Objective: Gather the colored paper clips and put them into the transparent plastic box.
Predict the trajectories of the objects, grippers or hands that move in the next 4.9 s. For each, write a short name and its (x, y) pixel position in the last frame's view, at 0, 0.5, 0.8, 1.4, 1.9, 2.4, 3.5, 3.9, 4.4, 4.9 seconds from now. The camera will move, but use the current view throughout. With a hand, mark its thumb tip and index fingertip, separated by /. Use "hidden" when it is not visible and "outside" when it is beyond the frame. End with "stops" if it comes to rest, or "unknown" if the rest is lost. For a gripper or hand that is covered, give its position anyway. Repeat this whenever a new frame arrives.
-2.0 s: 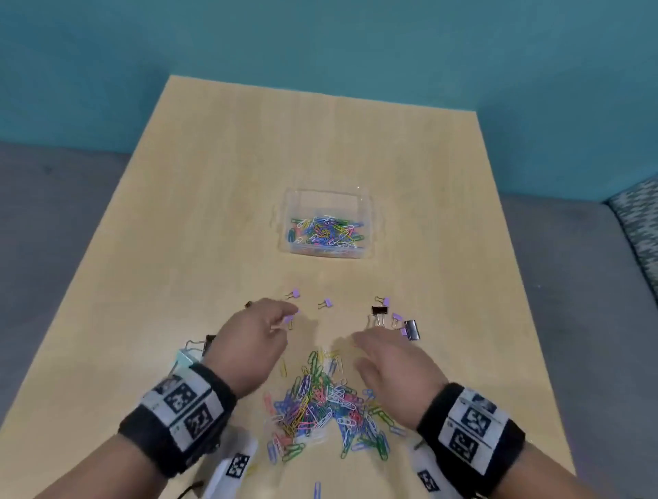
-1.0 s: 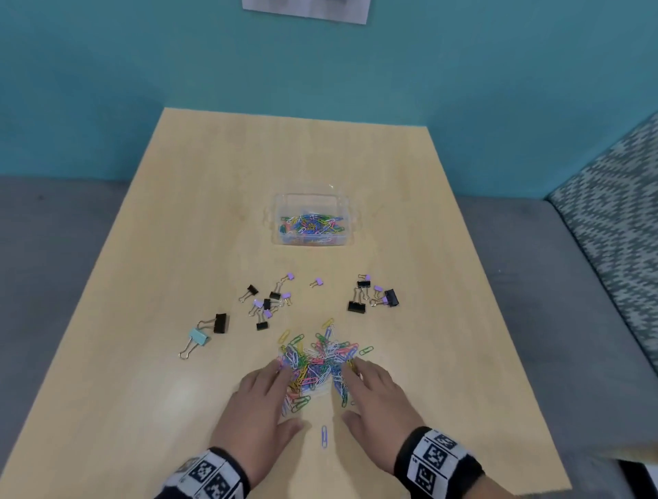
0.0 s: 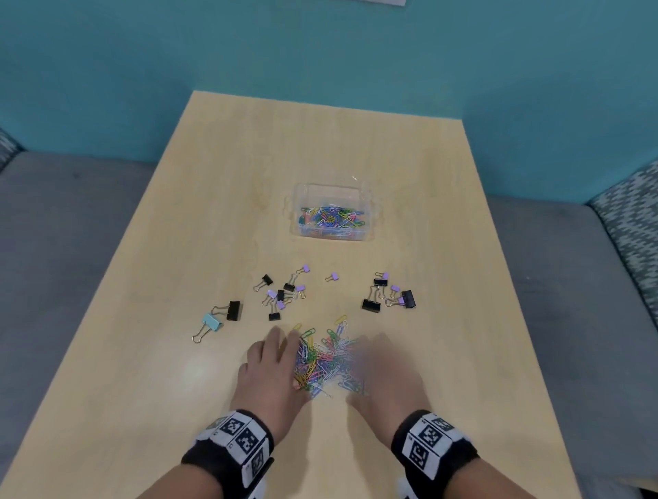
pile of colored paper clips: (325, 363) (328, 353) (332, 362) (333, 366) (334, 357) (334, 357) (331, 351) (331, 349) (335, 358) (335, 358)
left hand: (313, 393)/(297, 331) (311, 354)/(321, 349) (301, 355)/(314, 354) (312, 352)/(309, 356) (315, 212)/(312, 210) (295, 269)/(296, 260) (310, 365)/(320, 352) (300, 349)/(308, 350) (323, 320)/(317, 318) (330, 202)/(331, 196)
right hand: (348, 392)/(362, 334) (356, 365)/(337, 343) (364, 367)/(342, 343) (361, 353)/(358, 352) (360, 216)/(364, 207) (376, 272)/(373, 257) (359, 370)/(338, 345) (366, 357)/(347, 347) (360, 316)/(360, 313) (353, 203)/(350, 196)

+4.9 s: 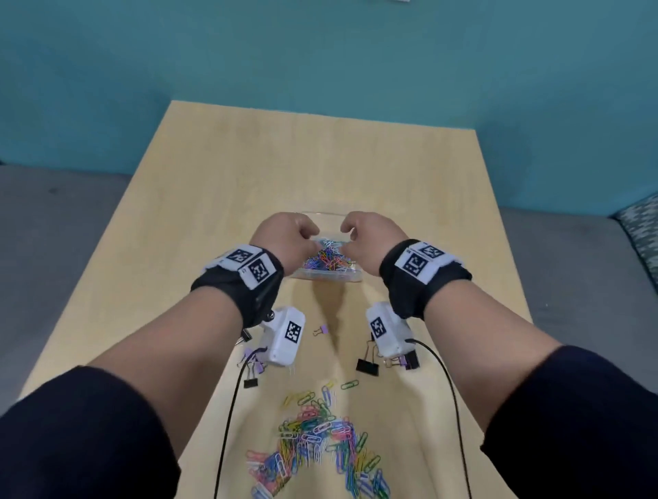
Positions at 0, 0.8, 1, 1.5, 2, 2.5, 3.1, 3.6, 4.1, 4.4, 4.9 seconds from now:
pile of colored paper clips: (319, 444) (317, 435) (318, 452) (316, 422) (318, 431) (322, 447) (319, 449) (319, 449) (314, 450) (310, 452) (315, 431)
left hand: (317, 246)/(319, 237) outside/(292, 455) outside/(261, 450) (309, 449)/(312, 397) (286, 429)/(303, 428) (297, 439)/(301, 442) (310, 241)/(311, 234) outside/(257, 437) outside/(253, 431) outside/(273, 441) (300, 448)/(316, 416)
right hand: (346, 246)/(342, 235) (355, 497)/(343, 447) outside/(379, 447) (328, 445)/(326, 396) (350, 457)/(329, 423) (345, 430)/(339, 433) (346, 240)/(345, 233) outside/(379, 411) (338, 490)/(357, 400) (331, 490)/(345, 410) (339, 448)/(320, 416)

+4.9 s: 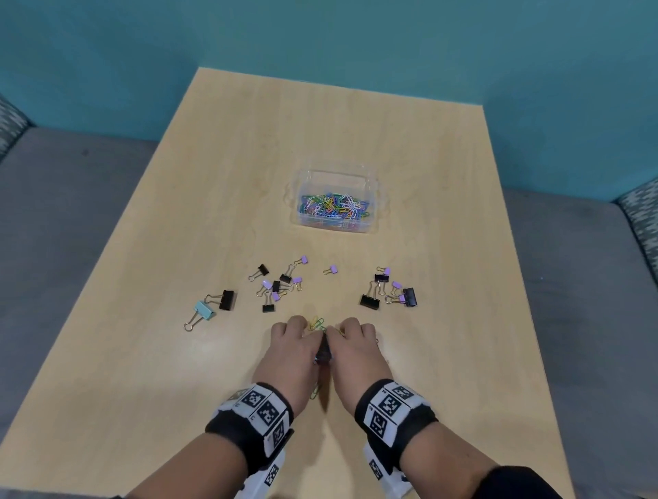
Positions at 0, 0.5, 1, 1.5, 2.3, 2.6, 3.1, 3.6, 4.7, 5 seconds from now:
pile of colored paper clips: (323, 348) (325, 353) (328, 349) (331, 350) (340, 363) (331, 366) (329, 354) (331, 352) (338, 354) (338, 354)
left hand: (310, 359)/(324, 336) (301, 358)/(312, 359) (318, 342)/(323, 345) (314, 193)/(314, 192) (331, 354)/(329, 330) (292, 403)/(287, 342) (319, 361)/(334, 337) (307, 347)/(320, 352) (331, 188)/(332, 182) (308, 250)/(316, 237)
right hand: (343, 361)/(328, 337) (359, 361)/(335, 344) (347, 340)/(339, 342) (362, 191)/(357, 185) (353, 373)/(358, 332) (371, 403)/(375, 349) (340, 365)/(332, 335) (365, 364)/(342, 347) (350, 187)/(348, 181) (380, 259)/(372, 254)

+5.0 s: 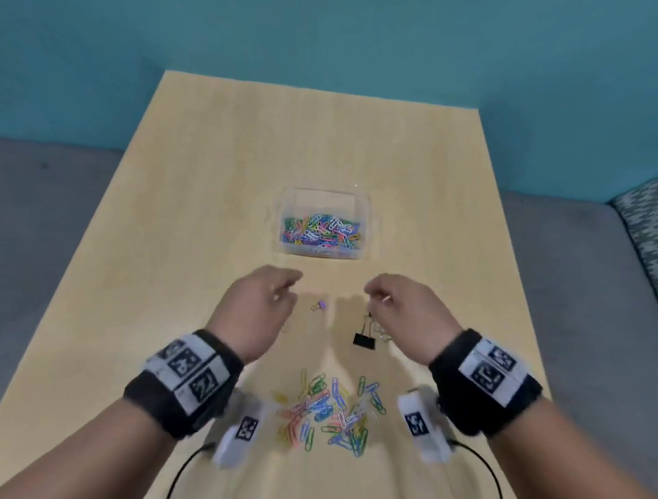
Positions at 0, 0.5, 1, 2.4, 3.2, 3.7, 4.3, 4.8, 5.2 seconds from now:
pile of colored paper clips: (329, 414) (326, 428) (324, 415) (323, 418) (323, 418) (319, 397) (326, 399) (326, 411) (326, 411)
left hand: (291, 294)/(301, 276) (286, 460)/(292, 406) (314, 423)/(324, 382) (305, 231)/(304, 229) outside/(285, 408) (305, 407)/(319, 397) (301, 383)/(309, 392) (297, 259)/(303, 256) (294, 230)/(295, 221)
right hand: (374, 301)/(365, 293) (357, 467)/(349, 412) (338, 421)/(326, 385) (357, 239)/(364, 233) outside/(358, 407) (342, 409)/(322, 386) (351, 394)/(339, 389) (352, 261)/(355, 255) (357, 227)/(356, 220)

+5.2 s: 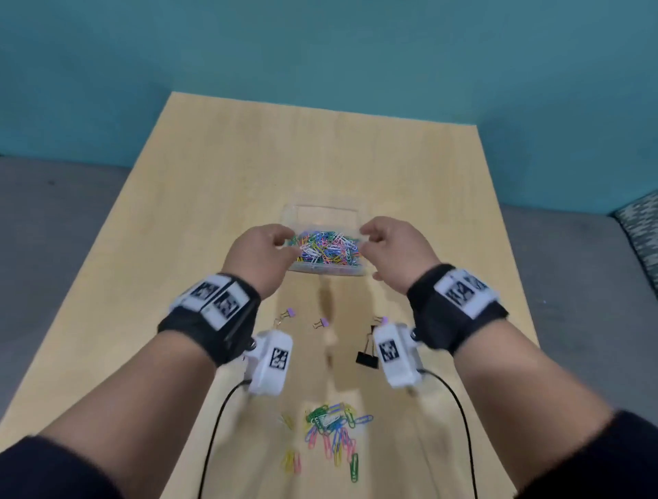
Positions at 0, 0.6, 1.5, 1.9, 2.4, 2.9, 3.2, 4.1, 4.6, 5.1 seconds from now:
pile of colored paper clips: (329, 434) (321, 432) (326, 420) (329, 425) (331, 431) (331, 431) (331, 431) (327, 419) (335, 419) (332, 431)
left hand: (296, 248)/(297, 239) (291, 440)/(296, 428) (301, 431)/(310, 428) (304, 423)/(305, 427) (301, 355)/(298, 350) (302, 244)/(304, 231) (282, 441)/(285, 396) (304, 423)/(315, 418) (300, 418)/(313, 415) (300, 409)/(304, 407)
right hand: (359, 245)/(358, 238) (348, 448)/(339, 437) (358, 425)/(340, 414) (354, 416)/(348, 418) (360, 355)/(357, 352) (359, 237)/(359, 229) (371, 460)/(363, 405) (354, 427)/(335, 417) (354, 416)/(348, 419) (361, 409)/(357, 412)

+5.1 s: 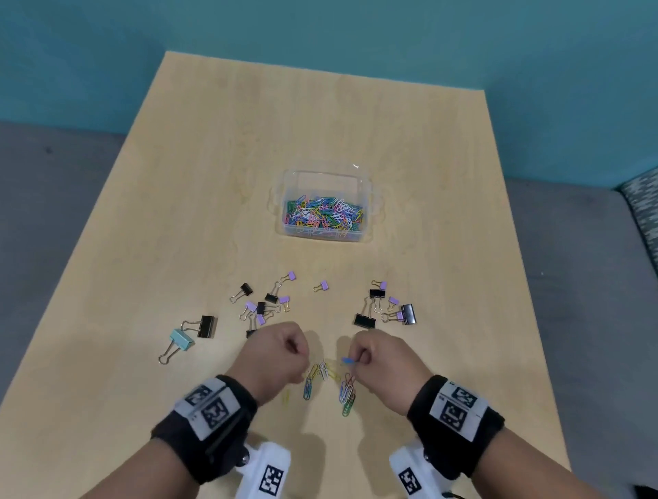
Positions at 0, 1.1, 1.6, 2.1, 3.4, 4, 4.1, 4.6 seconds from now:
pile of colored paper clips: (331, 385) (328, 383) (323, 379) (325, 365) (337, 384) stops
left hand: (300, 364)/(303, 362) (291, 421)/(306, 383) (308, 393)/(315, 355) (308, 368)/(316, 369) (303, 211)/(307, 195) (306, 380)/(302, 382) (301, 379)/(304, 382) (295, 392)/(305, 382)
right hand: (358, 366)/(355, 368) (351, 424)/(349, 377) (335, 396)/(329, 367) (346, 375)/(333, 374) (363, 207)/(359, 200) (364, 375)/(364, 376) (365, 373)/(362, 378) (375, 392)/(363, 390)

